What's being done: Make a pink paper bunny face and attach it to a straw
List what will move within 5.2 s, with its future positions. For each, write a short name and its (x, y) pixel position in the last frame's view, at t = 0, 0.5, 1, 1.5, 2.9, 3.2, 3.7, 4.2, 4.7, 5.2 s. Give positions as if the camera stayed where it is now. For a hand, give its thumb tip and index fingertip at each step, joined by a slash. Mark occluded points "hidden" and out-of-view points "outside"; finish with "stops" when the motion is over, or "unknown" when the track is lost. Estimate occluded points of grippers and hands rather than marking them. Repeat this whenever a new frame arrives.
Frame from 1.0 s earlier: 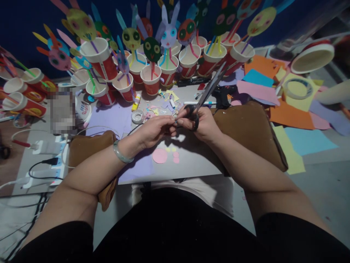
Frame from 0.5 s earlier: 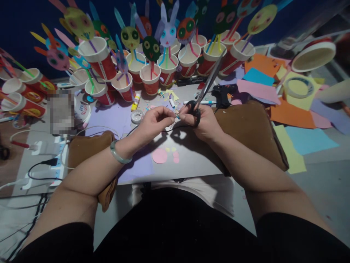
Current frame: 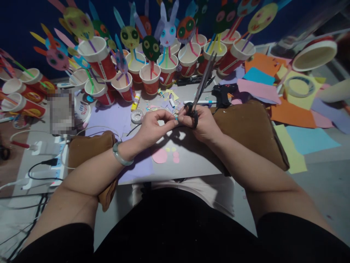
black-handled scissors: (196, 101) (184, 103) (175, 114) (174, 115) (173, 115) (172, 115) (172, 115) (180, 103) (183, 103) (192, 99)
small blue paper piece: (176, 117) (172, 112) (166, 108) (166, 109) (164, 110) (165, 110) (165, 110) (165, 110) (168, 112) (173, 118)
left hand: (179, 121)/(174, 124) (175, 112)/(168, 114) (169, 109)/(164, 111) (169, 111)/(163, 112) (169, 108)/(162, 110) (170, 110)/(162, 111) (170, 109)/(162, 111) (166, 110)/(162, 112) (170, 114)/(165, 116) (175, 120)/(169, 122)
right hand: (175, 118)/(181, 119) (176, 125)/(183, 122) (172, 137)/(181, 130) (171, 137)/(182, 131) (170, 137)/(180, 133) (172, 135)/(181, 133) (172, 135)/(181, 133) (175, 120)/(182, 127) (172, 122)/(179, 124) (171, 122)/(179, 121)

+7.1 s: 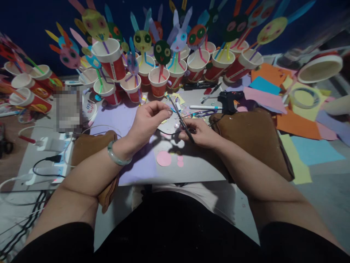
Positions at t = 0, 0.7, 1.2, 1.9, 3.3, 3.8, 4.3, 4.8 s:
black-handled scissors: (181, 119) (180, 120) (180, 120) (207, 102) (209, 106) (210, 106) (197, 112) (182, 118)
small blue paper piece: (171, 110) (170, 110) (170, 109) (178, 116) (181, 122) (183, 121) (177, 115) (173, 114)
left hand: (172, 112)/(169, 111) (170, 112)/(168, 112) (171, 113)/(168, 112) (178, 115)/(175, 117) (189, 124)/(179, 124) (187, 123)/(179, 123) (180, 117)/(175, 116) (180, 116)/(172, 113)
right hand: (174, 137)/(187, 133) (173, 140)/(187, 135) (173, 138)/(186, 134) (180, 122)/(185, 123) (181, 123)/(187, 125) (188, 115)/(191, 122) (182, 124)/(194, 119) (179, 136)/(194, 122)

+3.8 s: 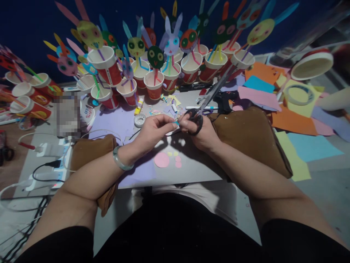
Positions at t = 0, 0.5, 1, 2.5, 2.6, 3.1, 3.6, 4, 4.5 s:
black-handled scissors: (202, 107) (190, 113) (177, 120) (178, 121) (178, 121) (177, 121) (177, 122) (187, 108) (195, 106)
small blue paper piece: (177, 123) (172, 117) (167, 116) (168, 118) (168, 118) (168, 117) (168, 117) (168, 116) (172, 119)
left hand: (181, 124)/(174, 125) (174, 118)/(170, 118) (174, 118)/(166, 115) (170, 121)/(166, 116) (170, 121)/(166, 116) (170, 120)/(167, 116) (173, 118)/(167, 115) (172, 117)/(166, 116) (172, 119)/(170, 123)
right hand: (181, 117)/(186, 123) (177, 125)/(189, 120) (175, 137)/(189, 123) (174, 136)/(192, 127) (173, 136)/(192, 127) (172, 138)/(191, 128) (170, 137)/(191, 128) (178, 123)/(188, 129) (175, 126)/(178, 124)

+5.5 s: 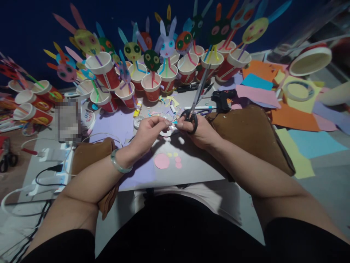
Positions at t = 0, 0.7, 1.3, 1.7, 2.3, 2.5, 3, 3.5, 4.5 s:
left hand: (170, 122)/(170, 125) (171, 123)/(169, 127) (177, 126)/(173, 132) (178, 126)/(171, 130) (175, 126)/(172, 128) stops

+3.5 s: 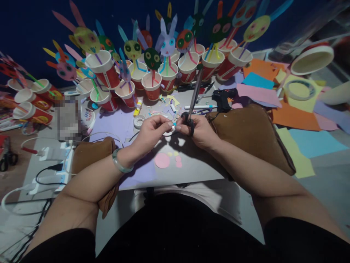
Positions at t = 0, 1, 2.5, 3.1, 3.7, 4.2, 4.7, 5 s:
black-handled scissors: (192, 107) (192, 106) (171, 122) stops
small blue paper piece: (174, 124) (175, 125) (164, 116) (164, 116) stops
left hand: (174, 123)/(170, 127) (175, 124)/(171, 127) (165, 116)/(160, 118) (164, 116)/(160, 118) (165, 116)/(158, 118) (162, 116)/(158, 118) stops
right hand: (172, 129)/(178, 128) (173, 127)/(181, 128) (170, 145)/(180, 140) (170, 143)/(180, 140) (170, 141)/(179, 140) (170, 142)/(179, 139) stops

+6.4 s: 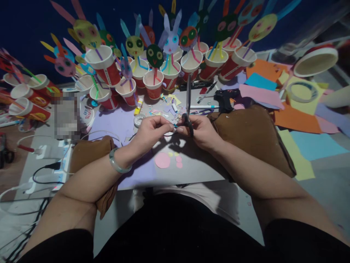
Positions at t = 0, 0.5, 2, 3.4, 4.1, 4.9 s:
black-handled scissors: (188, 109) (192, 107) (177, 121) (174, 125) (178, 119) (187, 109)
small blue paper piece: (176, 126) (176, 127) (168, 120) (163, 117) (165, 118) (176, 127)
left hand: (175, 125)/(171, 129) (169, 121)/(172, 128) (169, 120)/(164, 121) (167, 117)/(159, 120) (168, 117)/(161, 120) (176, 126)/(171, 131)
right hand: (174, 130)/(179, 126) (175, 128)/(181, 127) (175, 144)/(186, 136) (174, 144)/(186, 140) (173, 136)/(184, 137) (174, 130)/(181, 129)

